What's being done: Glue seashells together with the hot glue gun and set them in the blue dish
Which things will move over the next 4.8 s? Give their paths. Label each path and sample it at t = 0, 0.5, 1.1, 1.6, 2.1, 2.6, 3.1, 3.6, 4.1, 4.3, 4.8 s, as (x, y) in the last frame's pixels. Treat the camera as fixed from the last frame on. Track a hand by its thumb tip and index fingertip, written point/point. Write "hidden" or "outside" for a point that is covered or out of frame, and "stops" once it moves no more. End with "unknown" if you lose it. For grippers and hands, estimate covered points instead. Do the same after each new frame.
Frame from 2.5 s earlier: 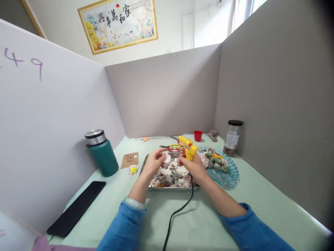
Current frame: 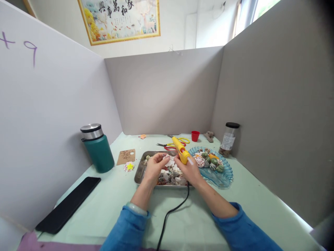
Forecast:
yellow hot glue gun: (181, 151) (181, 151) (181, 150) (181, 150) (181, 150) (181, 151) (182, 152) (180, 154) (176, 158) (174, 159) (177, 157)
white-pink seashell piece: (168, 160) (169, 161) (169, 162) (168, 162) (169, 160) (169, 160) (169, 159) (163, 157) (157, 154) stops
left hand: (171, 157)/(168, 157) (172, 158)/(170, 157) (171, 157)/(170, 159) (172, 159)/(169, 158) (171, 158)/(170, 157) (171, 157)/(170, 157) (170, 157)/(170, 157) (165, 154)/(164, 153) (158, 151)/(155, 152) stops
right hand: (175, 158)/(176, 157) (175, 158)/(176, 156) (175, 158)/(175, 154) (174, 158)/(174, 154) (175, 158)/(176, 156) (175, 159)/(177, 157) (176, 159)/(177, 157) (174, 161)/(173, 157) (171, 166)/(171, 166) (171, 166)/(172, 168) (173, 163)/(171, 165)

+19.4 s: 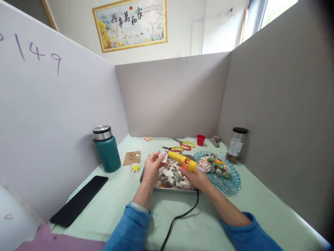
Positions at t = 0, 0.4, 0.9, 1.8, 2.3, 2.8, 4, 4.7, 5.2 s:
right hand: (178, 168)/(178, 171) (178, 169)/(179, 171) (178, 169)/(177, 171) (178, 169)/(181, 172) stops

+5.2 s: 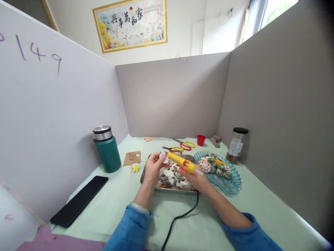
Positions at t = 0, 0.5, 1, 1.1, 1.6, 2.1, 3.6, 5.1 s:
yellow hot glue gun: (183, 162) (182, 163) (182, 163) (182, 162) (182, 163) (182, 163) (189, 157) (191, 155)
white-pink seashell piece: (164, 158) (161, 157) (163, 157) (164, 158) (162, 157) (163, 158) (176, 164) (178, 165)
left hand: (166, 156)/(162, 156) (163, 154)/(160, 154) (165, 155)/(161, 155) (166, 156)/(163, 156) (164, 155)/(160, 155) (165, 155)/(162, 156) (178, 160)/(172, 161) (177, 161)/(172, 161)
right hand: (179, 170)/(183, 174) (179, 170)/(183, 174) (178, 170)/(183, 174) (179, 170)/(183, 174) (178, 170)/(183, 173) (178, 170)/(181, 173) (182, 163)/(183, 161) (183, 164)/(182, 160)

